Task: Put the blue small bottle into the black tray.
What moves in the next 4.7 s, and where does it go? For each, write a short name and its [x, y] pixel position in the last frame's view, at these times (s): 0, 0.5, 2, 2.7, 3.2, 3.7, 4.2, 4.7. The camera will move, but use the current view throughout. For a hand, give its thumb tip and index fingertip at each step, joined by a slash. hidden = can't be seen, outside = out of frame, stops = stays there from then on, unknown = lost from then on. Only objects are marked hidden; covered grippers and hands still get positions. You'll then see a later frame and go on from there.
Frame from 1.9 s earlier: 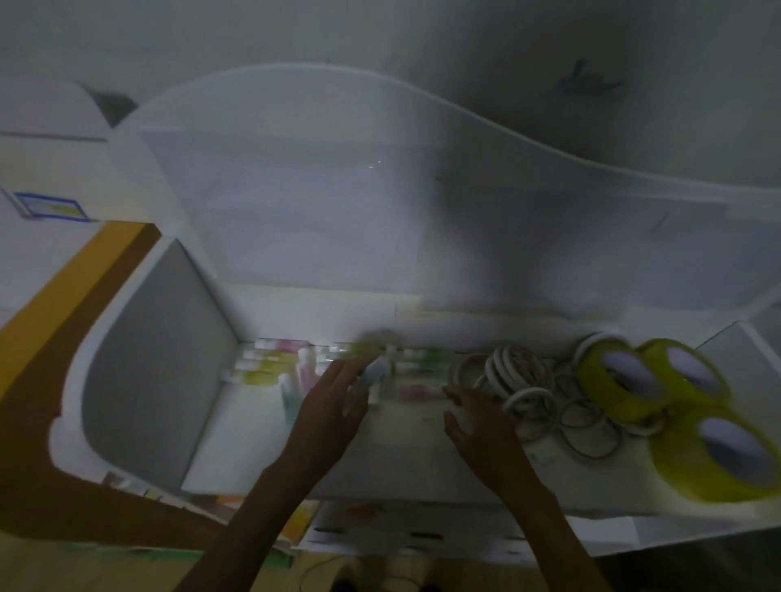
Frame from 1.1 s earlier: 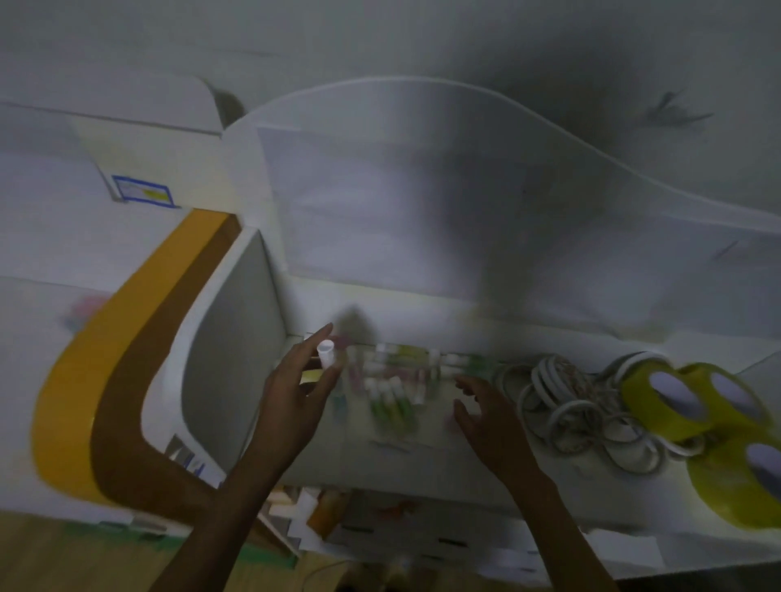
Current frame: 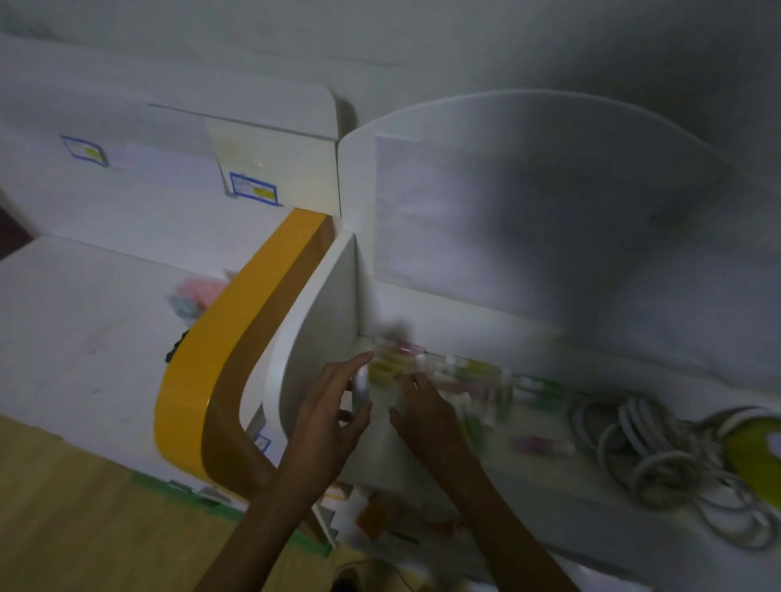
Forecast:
blue small bottle: [360, 388] [367, 386] outside outside [145, 306] [199, 318] hidden hidden
blue small bottle: [416, 397] [418, 388] outside [68, 415] [168, 344] [186, 345] [192, 331] [206, 313]
left hand: [372, 402]/[370, 360] [378, 390]/[375, 362] outside outside [129, 308]/[131, 282] [188, 305]/[190, 305] [191, 306]/[201, 290] [189, 331]/[194, 289]
right hand: [392, 411]/[397, 377] [412, 413]/[419, 365] outside/[22, 561] [72, 415]/[92, 389] [173, 345]/[194, 324] [186, 348]/[210, 331] [192, 332]/[217, 315] [207, 316]/[224, 297]

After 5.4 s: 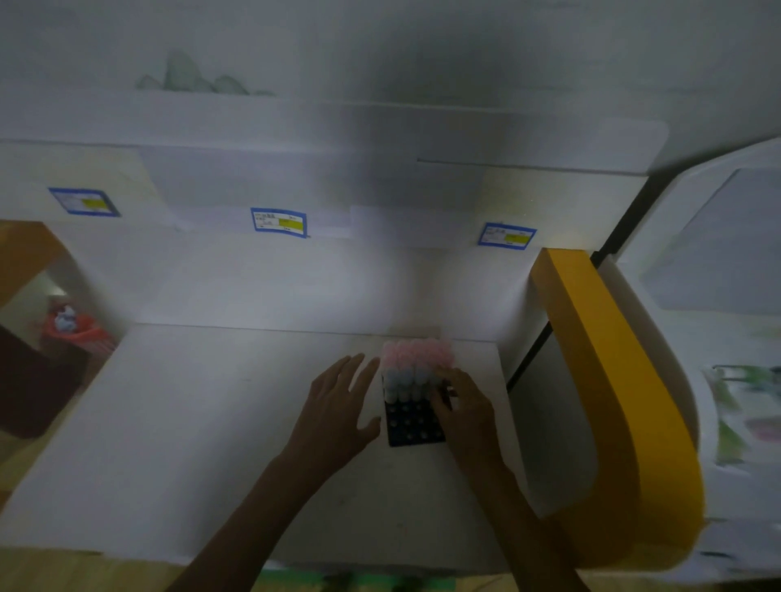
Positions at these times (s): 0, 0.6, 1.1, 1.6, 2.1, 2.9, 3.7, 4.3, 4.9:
blue small bottle: hidden hidden hidden hidden hidden hidden [748, 381] outside outside
pink small bottle: [765, 428] [765, 428] [765, 428] [765, 428] [765, 428] [765, 428] [765, 428] [765, 428] outside
left hand: [377, 425]/[372, 362] [379, 461]/[382, 395] outside/[594, 583] outside outside [761, 438]/[734, 387] [747, 444]/[702, 395] [754, 440]/[727, 389] outside
right hand: [431, 390]/[434, 374] [442, 436]/[465, 385] outside outside outside outside [770, 401]/[748, 387] outside outside

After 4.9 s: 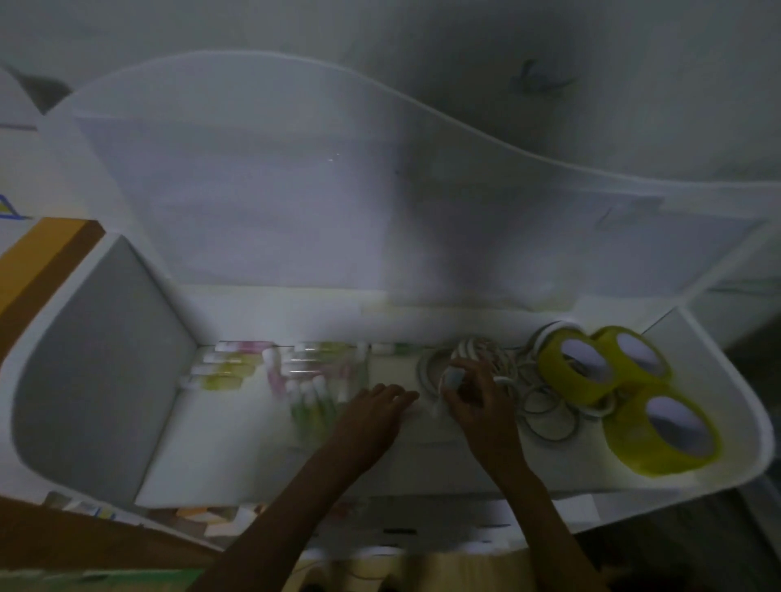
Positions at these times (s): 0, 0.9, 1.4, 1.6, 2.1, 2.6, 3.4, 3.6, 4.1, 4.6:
blue small bottle: [450, 385] [390, 393] [12, 572] outside outside outside outside outside outside outside
pink small bottle: [357, 415] [296, 423] outside outside outside outside outside outside outside outside
left hand: [393, 428]/[414, 402] [303, 443]/[291, 401] outside outside outside outside outside outside outside outside
right hand: [444, 389]/[449, 365] [382, 403]/[387, 367] outside/[13, 526] outside outside outside outside outside outside outside

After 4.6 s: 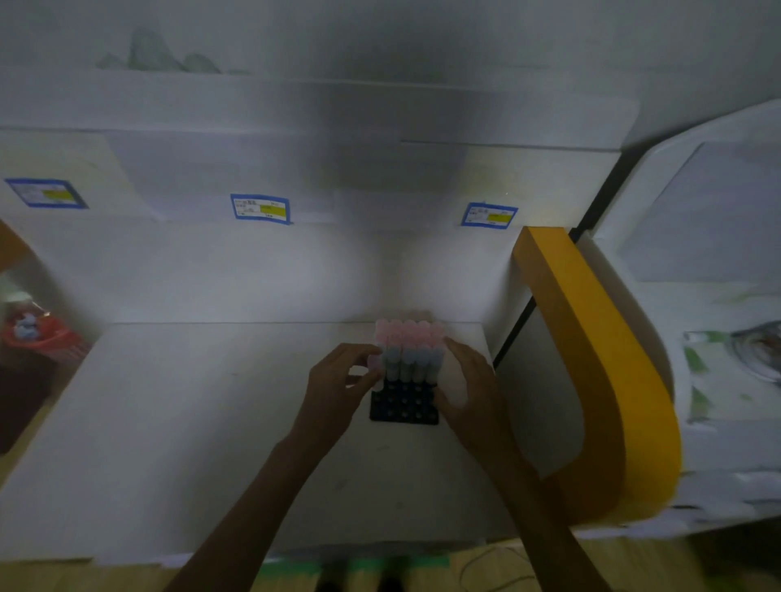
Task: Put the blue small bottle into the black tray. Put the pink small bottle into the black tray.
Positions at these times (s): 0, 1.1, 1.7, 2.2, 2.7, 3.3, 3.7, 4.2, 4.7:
left hand: [377, 370]/[377, 351] [376, 387]/[375, 357] [420, 499]/[430, 440] outside outside [729, 430]/[706, 382] [701, 382]/[661, 348] [702, 391]/[665, 352] [700, 392]/[663, 357]
right hand: [433, 387]/[450, 344] [437, 395]/[448, 357] [478, 513]/[495, 465] outside outside outside [727, 384]/[716, 354] [700, 364]/[700, 362] [701, 361]/[682, 351]

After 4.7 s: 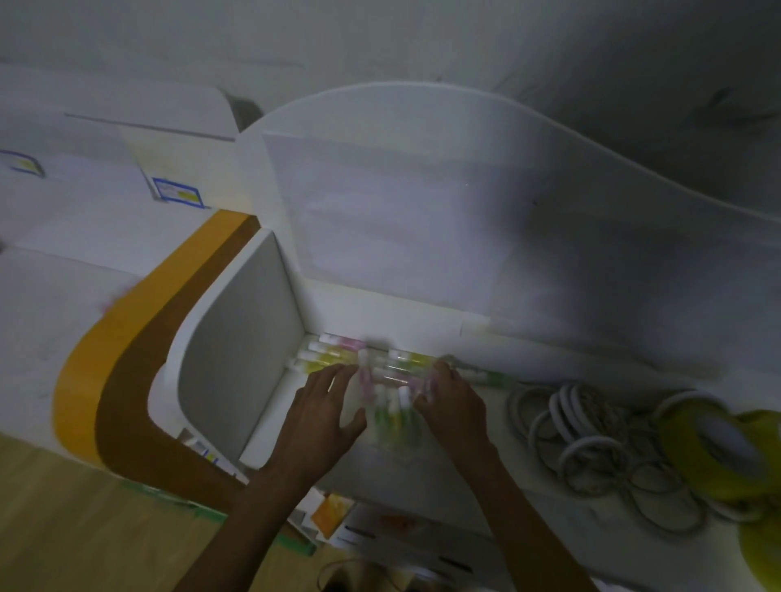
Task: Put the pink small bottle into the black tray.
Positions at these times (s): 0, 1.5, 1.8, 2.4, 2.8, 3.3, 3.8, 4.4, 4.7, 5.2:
pink small bottle: [365, 375] [365, 363] [363, 363] [355, 359] [331, 375] [82, 471] outside outside [20, 326] [104, 307]
pink small bottle: [426, 387] [462, 373] [463, 379] [461, 377] [427, 374] [228, 408] outside [35, 368] [67, 345] [98, 333]
left hand: [363, 412]/[355, 369] [378, 376]/[368, 348] [371, 379]/[369, 349] [362, 363]/[363, 334] [338, 391]/[335, 350] [70, 490]/[82, 434] outside outside [7, 335]/outside [75, 302]/[92, 284]
right hand: [419, 389]/[432, 379] [458, 382]/[472, 351] [461, 385]/[473, 354] [458, 383]/[470, 351] [423, 373]/[439, 349] [220, 425]/[234, 376] outside [19, 379]/[39, 347] [66, 346]/[58, 329] [89, 331]/[105, 316]

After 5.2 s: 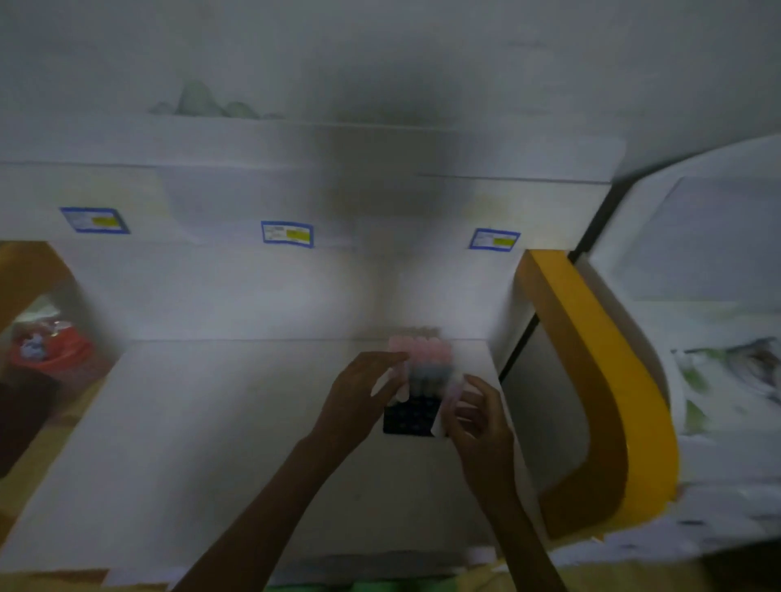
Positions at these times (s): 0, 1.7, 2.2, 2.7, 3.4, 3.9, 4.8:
pink small bottle: [448, 402] [436, 377] [418, 384] [418, 387] hidden hidden hidden
left hand: [400, 375]/[402, 353] [386, 399]/[380, 349] [367, 415]/[361, 361] [363, 428]/[360, 373] [473, 519]/[471, 451] outside [760, 454]/[726, 404]
right hand: [447, 401]/[460, 380] [419, 375]/[428, 361] [413, 392]/[412, 377] [420, 407]/[422, 390] [508, 518]/[520, 463] outside outside

